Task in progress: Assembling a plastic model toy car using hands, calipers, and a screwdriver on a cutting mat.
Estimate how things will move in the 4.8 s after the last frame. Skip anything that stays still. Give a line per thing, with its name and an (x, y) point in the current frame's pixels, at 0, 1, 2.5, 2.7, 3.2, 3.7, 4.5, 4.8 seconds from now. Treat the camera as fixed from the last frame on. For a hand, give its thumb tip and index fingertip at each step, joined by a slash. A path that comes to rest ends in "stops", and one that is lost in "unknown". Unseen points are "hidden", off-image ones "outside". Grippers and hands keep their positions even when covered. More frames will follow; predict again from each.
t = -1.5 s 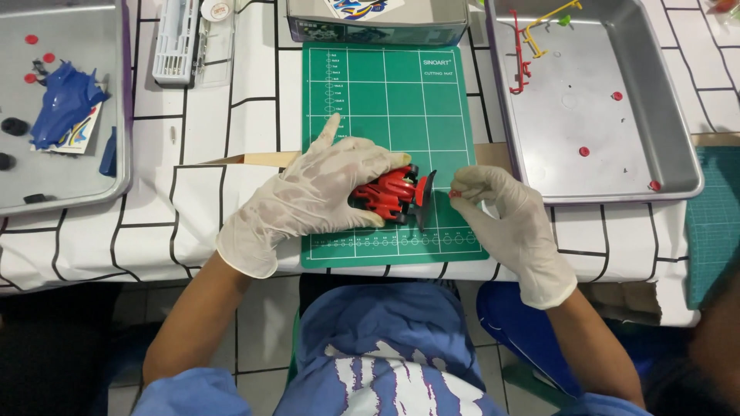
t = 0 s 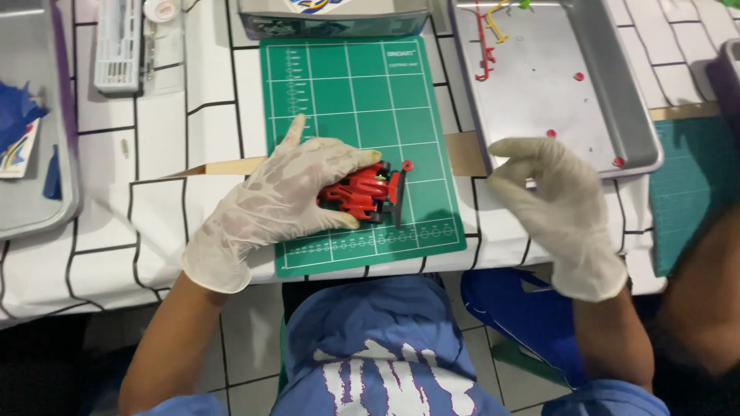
right hand: (490, 181)/(497, 149) (604, 85)/(573, 86) (477, 138)/(465, 97) (436, 159)/(414, 129) (424, 171)/(403, 139) (426, 170)/(402, 141) (416, 168)/(401, 147) (416, 168)/(402, 150)

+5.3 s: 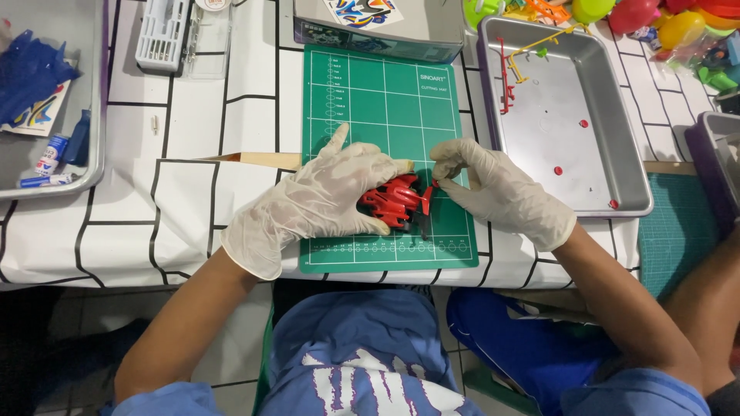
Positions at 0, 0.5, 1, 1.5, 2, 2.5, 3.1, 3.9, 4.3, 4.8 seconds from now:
red toy car: (387, 201) (388, 201) (394, 203) (388, 198) (391, 190) (391, 190) (390, 187) (392, 189) (397, 189) (401, 187)
small red roller: (436, 183) (436, 183) (435, 180) (435, 177) (438, 169) (439, 169) (437, 166) (441, 168) (445, 168) (447, 162)
small red roller: (557, 171) (557, 171) (557, 171) (556, 170) (555, 169) (437, 220) stops
right hand: (443, 182)/(433, 159) (447, 185)/(436, 156) (455, 173)/(444, 158) (557, 156)/(554, 141) (567, 175)/(558, 171) (439, 226)/(444, 202) (434, 231)/(446, 205) (536, 203)/(552, 179) (598, 118)/(587, 111) (609, 113)/(589, 106)

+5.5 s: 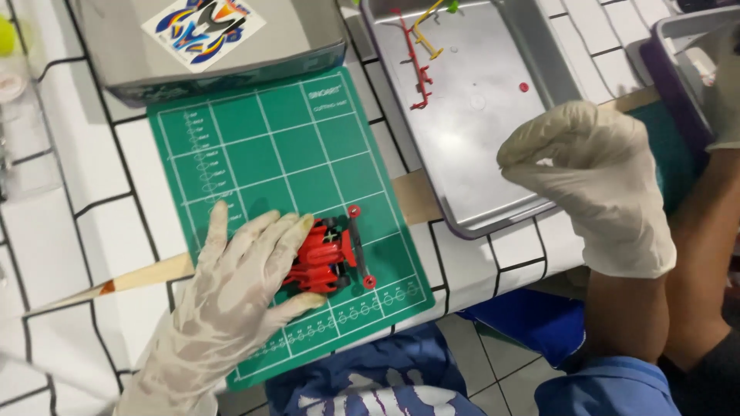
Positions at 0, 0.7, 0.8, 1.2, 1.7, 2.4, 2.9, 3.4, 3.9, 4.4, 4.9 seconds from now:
red toy car: (312, 258) (305, 264) (306, 262) (308, 259) (309, 258) (310, 260) (311, 256) (309, 258) (318, 261) (327, 268) (302, 286)
small red roller: (354, 211) (345, 224) (346, 224) (347, 221) (346, 221) (346, 221) (341, 216) (339, 218) (360, 224) (390, 274) (377, 303)
small red roller: (369, 282) (362, 293) (364, 292) (364, 290) (364, 291) (363, 293) (363, 286) (368, 278) (372, 286) (347, 325) (335, 357)
left hand: (325, 299)/(307, 219) (327, 299)/(299, 225) (327, 299)/(301, 225) (330, 300)/(302, 220) (330, 300)/(303, 220) (332, 298)/(302, 218) (336, 296)/(301, 216) (334, 296)/(296, 221) (326, 294)/(316, 221) (304, 300)/(361, 230) (343, 376)/(319, 279)
right hand: (497, 173)/(521, 154) (369, 293)/(361, 288) (370, 290)/(360, 284) (368, 290)/(363, 286) (365, 291)/(362, 287) (363, 298)/(355, 301) (364, 290)/(362, 286) (414, 272)/(416, 249) (561, 157)/(559, 146) (528, 85)/(521, 74) (539, 73)/(524, 65)

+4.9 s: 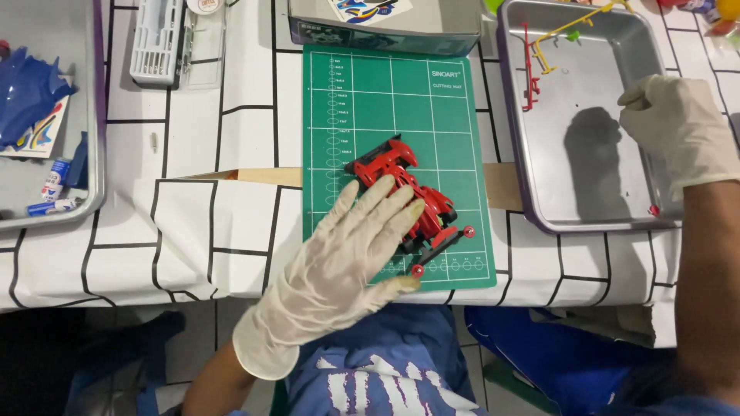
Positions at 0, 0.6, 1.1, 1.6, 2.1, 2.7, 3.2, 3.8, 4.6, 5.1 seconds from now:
red toy car: (407, 202) (392, 200) (388, 193) (387, 195) (390, 195) (404, 198) (411, 202) (402, 193) (389, 193) (389, 194)
small red roller: (468, 232) (449, 229) (442, 222) (441, 222) (446, 226) (470, 229) (473, 235) (466, 224) (440, 220) (440, 222)
small red roller: (417, 270) (402, 269) (397, 264) (396, 264) (400, 268) (417, 270) (422, 274) (415, 265) (397, 264) (397, 265)
small red roller: hidden (390, 135) (388, 141) (385, 139) (375, 130) (406, 132) (411, 138) (399, 127) (372, 127) (373, 130)
right hand: (635, 109)/(621, 101) (398, 137)/(384, 126) (390, 138)/(384, 126) (396, 147)/(379, 123) (439, 136)/(401, 127) (657, 111)/(638, 106) (648, 199)/(629, 193) (548, 157)/(536, 142) (400, 133)/(396, 119) (398, 135)/(399, 128)

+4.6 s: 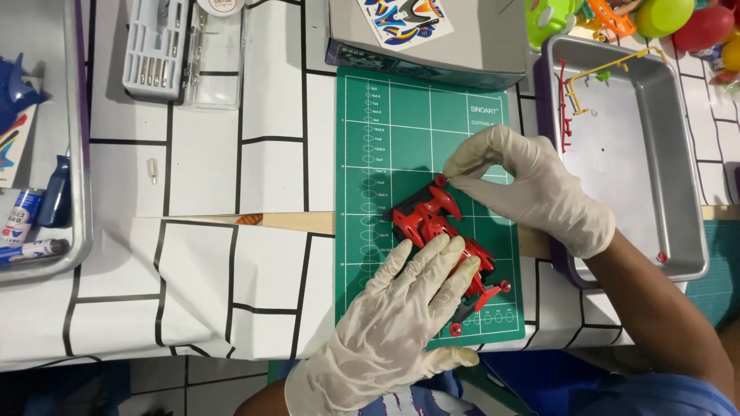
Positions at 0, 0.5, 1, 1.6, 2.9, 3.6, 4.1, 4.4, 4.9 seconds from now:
red toy car: (444, 246) (444, 248) (444, 247) (445, 248) (443, 247) (452, 264) (474, 265) (466, 249) (444, 231)
small red roller: (505, 285) (505, 287) (505, 287) (505, 287) (504, 287) (520, 304) (536, 297) (528, 284) (464, 304)
small red roller: (456, 329) (456, 330) (455, 330) (455, 331) (455, 328) (468, 344) (483, 343) (476, 328) (446, 282)
small red roller: (441, 180) (440, 183) (439, 182) (439, 182) hidden (447, 198) (477, 199) (468, 183) (494, 183)
small red roller: (663, 257) (663, 257) (663, 257) (663, 257) (663, 257) (663, 257) (663, 257) (656, 246) (644, 227)
left hand: (485, 362)/(478, 258) (484, 363)/(475, 259) (481, 363)/(475, 259) (483, 364)/(476, 259) (480, 359)/(475, 257) (487, 369)/(483, 274) (496, 354)/(495, 266) (484, 328)/(497, 256) (390, 289)/(457, 240)
right hand: (456, 179)/(456, 165) (451, 178)/(457, 174) (447, 180)/(451, 174) (450, 177)/(450, 173) (457, 181)/(451, 177) (528, 179)/(526, 162) (708, 259)/(680, 239) (685, 261)/(674, 249) (673, 246)/(657, 237)

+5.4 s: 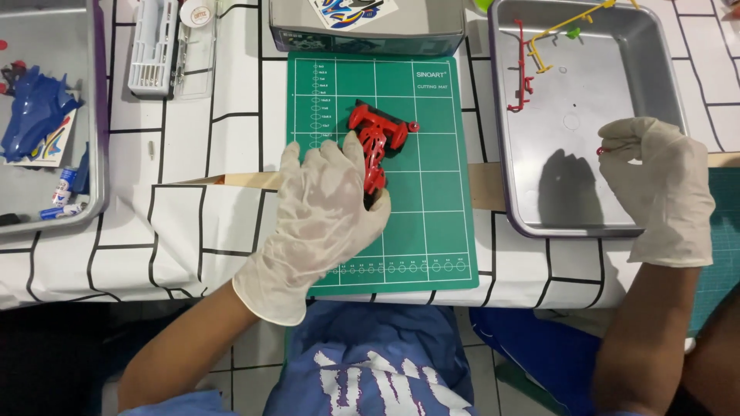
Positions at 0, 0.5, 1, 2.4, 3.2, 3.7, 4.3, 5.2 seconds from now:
red toy car: (368, 159) (365, 200) stops
small red roller: (344, 181) (315, 143) hidden (318, 138) (313, 141) hidden hidden hidden
small red roller: (414, 127) (405, 247) (399, 240) (398, 247) (397, 245) (392, 247) stops
small red roller: (600, 151) (465, 183) (423, 177) (422, 185) (418, 183) (408, 184) stops
left hand: (384, 189)/(349, 139) (327, 221)/(374, 176) (345, 221)/(369, 174) (342, 223)/(374, 175) (346, 217)/(372, 173) (348, 220)/(364, 177) (351, 223)/(361, 178) (348, 222)/(357, 181)
right hand: (614, 160)/(603, 138) (466, 198)/(480, 158) (427, 189)/(431, 169) (667, 201)/(662, 200) (586, 171)/(573, 165) (427, 185)/(412, 177) (422, 184)/(417, 144) (422, 187)/(418, 148)

